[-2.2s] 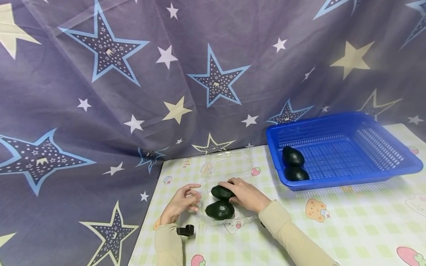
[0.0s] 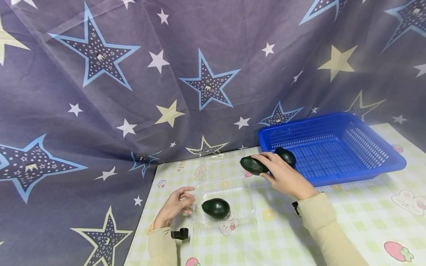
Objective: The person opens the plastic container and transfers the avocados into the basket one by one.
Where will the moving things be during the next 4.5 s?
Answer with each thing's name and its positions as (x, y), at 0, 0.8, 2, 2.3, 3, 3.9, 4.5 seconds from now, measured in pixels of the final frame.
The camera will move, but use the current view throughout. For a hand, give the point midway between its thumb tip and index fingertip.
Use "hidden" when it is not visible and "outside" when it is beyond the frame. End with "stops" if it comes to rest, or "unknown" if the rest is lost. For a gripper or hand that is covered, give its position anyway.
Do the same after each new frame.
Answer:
dark green avocado: (254, 165) (271, 159) (292, 160) (295, 161) (300, 160) (303, 165) (308, 161)
right hand: (250, 164) (266, 158) (287, 161) (289, 160) (292, 158) (299, 162) (292, 156)

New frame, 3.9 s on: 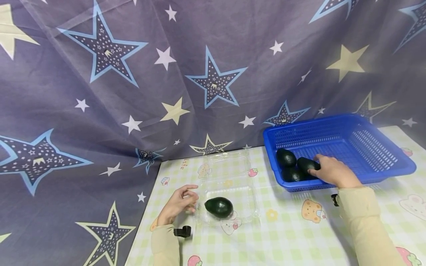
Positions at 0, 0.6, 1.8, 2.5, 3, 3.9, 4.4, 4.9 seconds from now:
dark green avocado: (309, 166) (314, 162) (328, 161) stops
right hand: (305, 163) (298, 157) (258, 164) (235, 179) (221, 190) (214, 202) stops

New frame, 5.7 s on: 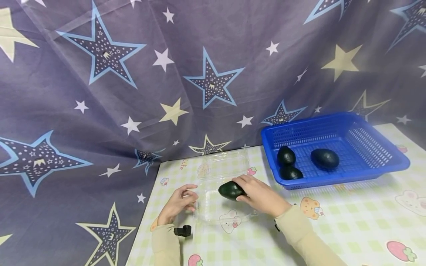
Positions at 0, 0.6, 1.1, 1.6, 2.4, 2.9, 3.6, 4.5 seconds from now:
dark green avocado: (232, 191) (244, 183) (256, 177) (262, 171) (279, 164) (291, 162) (302, 163) (307, 164)
right hand: (228, 188) (240, 181) (252, 175) (257, 169) (274, 162) (285, 160) (297, 160) (300, 161)

